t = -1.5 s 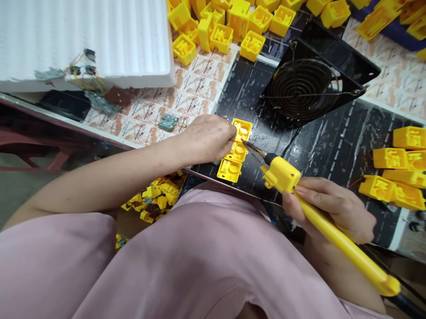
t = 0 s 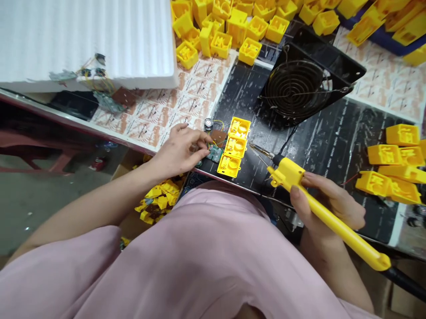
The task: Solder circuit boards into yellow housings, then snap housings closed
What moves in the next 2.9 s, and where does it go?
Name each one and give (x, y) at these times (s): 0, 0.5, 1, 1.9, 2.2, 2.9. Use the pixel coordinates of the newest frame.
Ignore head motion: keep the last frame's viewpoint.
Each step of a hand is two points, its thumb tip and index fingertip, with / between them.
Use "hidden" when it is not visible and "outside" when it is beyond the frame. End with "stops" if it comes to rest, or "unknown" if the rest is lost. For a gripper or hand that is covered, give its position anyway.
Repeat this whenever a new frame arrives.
yellow soldering iron: (306, 195) (305, 199) (306, 203) (296, 207) (297, 205) (297, 214)
small green circuit board with wires: (208, 148) (213, 154) (216, 158) hidden hidden (209, 163)
left hand: (206, 150)/(208, 146) (209, 155)/(211, 157) (215, 156)/(216, 161) (223, 156)/(214, 159) (221, 158)/(216, 157) (218, 163)/(214, 167)
right hand: (289, 185)/(303, 176) (286, 187)/(301, 178) (286, 196)/(310, 183) (278, 199)/(287, 207) (279, 199)/(291, 193) (279, 205)/(288, 196)

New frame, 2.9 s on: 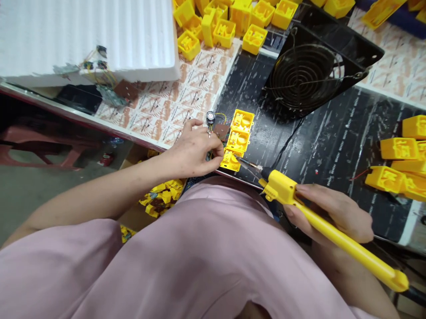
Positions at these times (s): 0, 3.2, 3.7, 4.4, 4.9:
yellow soldering iron: (301, 208) (354, 175) (363, 168) (280, 128) (261, 121)
yellow plastic housing: hidden hidden hidden (203, 130) (217, 155)
yellow plastic housing: hidden hidden (224, 79) (211, 97) (211, 97)
yellow plastic housing: hidden hidden (241, 101) (231, 118) (231, 118)
left hand: (220, 157)/(216, 161) outside (223, 121)/(232, 110) (203, 141)/(212, 110) (212, 142)/(218, 141)
right hand: (282, 199)/(291, 189) (339, 173)/(365, 161) (350, 163)/(389, 148) (246, 155)/(255, 140) (234, 152)/(237, 133)

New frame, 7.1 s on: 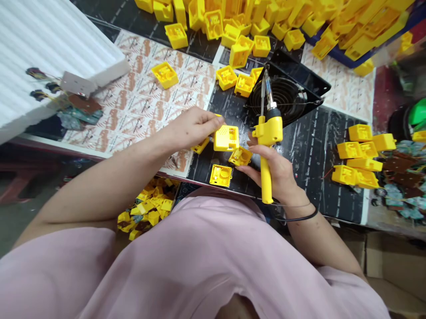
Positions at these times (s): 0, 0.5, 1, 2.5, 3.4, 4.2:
yellow soldering iron: (267, 139) (266, 142) (265, 148) (259, 133) (256, 136) (255, 138)
yellow plastic housing: (202, 120) (202, 120) (231, 145) (219, 132) stops
yellow plastic housing: (226, 138) (223, 149) hidden (229, 151) stops
yellow plastic housing: (200, 145) hidden hidden (196, 142) (187, 134) (197, 149)
left hand: (224, 120)/(214, 139) (216, 150)/(225, 150) (235, 142)/(224, 144) (205, 148)/(202, 122) (191, 145)/(191, 120) (194, 176)/(215, 174)
right hand: (238, 168)/(245, 150) (242, 166)/(247, 152) (245, 169)/(247, 158) (238, 157)/(239, 144) (237, 159)/(237, 147) (237, 159)/(237, 148)

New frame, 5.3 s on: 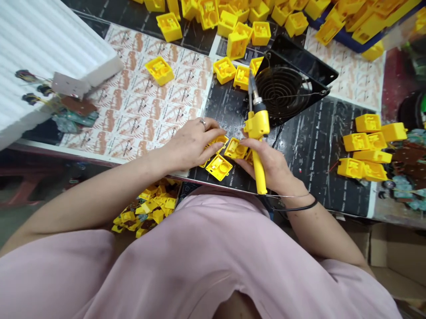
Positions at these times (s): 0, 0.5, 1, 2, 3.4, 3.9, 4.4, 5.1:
yellow soldering iron: (256, 133) (287, 141) (249, 112) (250, 114) (267, 118) (268, 131) (269, 148) (286, 137)
yellow plastic housing: (219, 167) (222, 171) (234, 176) stops
yellow plastic housing: (218, 141) (213, 141) (216, 151) stops
yellow plastic housing: (236, 149) (236, 156) stops
yellow plastic housing: (250, 158) (263, 154) (238, 129) (239, 133) (245, 138) stops
yellow plastic housing: (204, 160) (209, 165) (214, 171) stops
yellow plastic housing: (160, 70) (160, 70) (160, 70) (204, 117) (226, 135) stops
wired circuit board with brown plate: (69, 86) (69, 86) (69, 86) (69, 86) (69, 86) (75, 91) (124, 108) (237, 150)
left hand: (220, 144)/(225, 133) (223, 184)/(237, 154) (195, 104)/(196, 86) (200, 111)/(206, 107) (219, 124)/(223, 121) (59, 79)/(46, 69) unknown
right hand: (238, 160)/(239, 144) (263, 164)/(262, 152) (243, 142)/(235, 129) (240, 142)/(233, 127) (248, 142)/(240, 127) unknown

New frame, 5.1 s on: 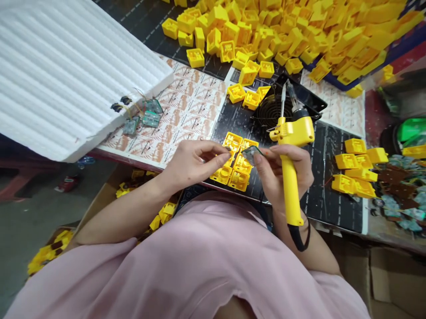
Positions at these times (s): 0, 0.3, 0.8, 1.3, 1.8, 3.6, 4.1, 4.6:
yellow soldering iron: (290, 144) (288, 146) (310, 190) (282, 217) (283, 211) hidden (244, 173) hidden
left hand: (235, 157)/(232, 161) (244, 147)/(248, 144) (213, 169)/(214, 171) (209, 172)/(207, 171) (210, 166)/(208, 167) (215, 166)/(212, 168) (212, 167)/(212, 166) (215, 168)/(214, 169)
right hand: (254, 158)/(270, 152) (252, 163)/(267, 157) (297, 211)/(311, 166) (265, 215)/(271, 203) (266, 207)/(274, 202) unknown

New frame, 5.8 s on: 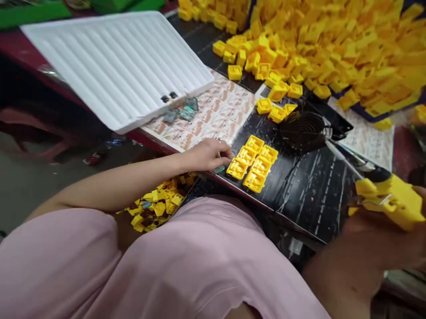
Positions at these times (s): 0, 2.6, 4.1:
small green circuit board with wires: (186, 113) (229, 116) hidden
left hand: (227, 160)/(229, 163) (225, 113)/(223, 113) (239, 148)/(238, 150)

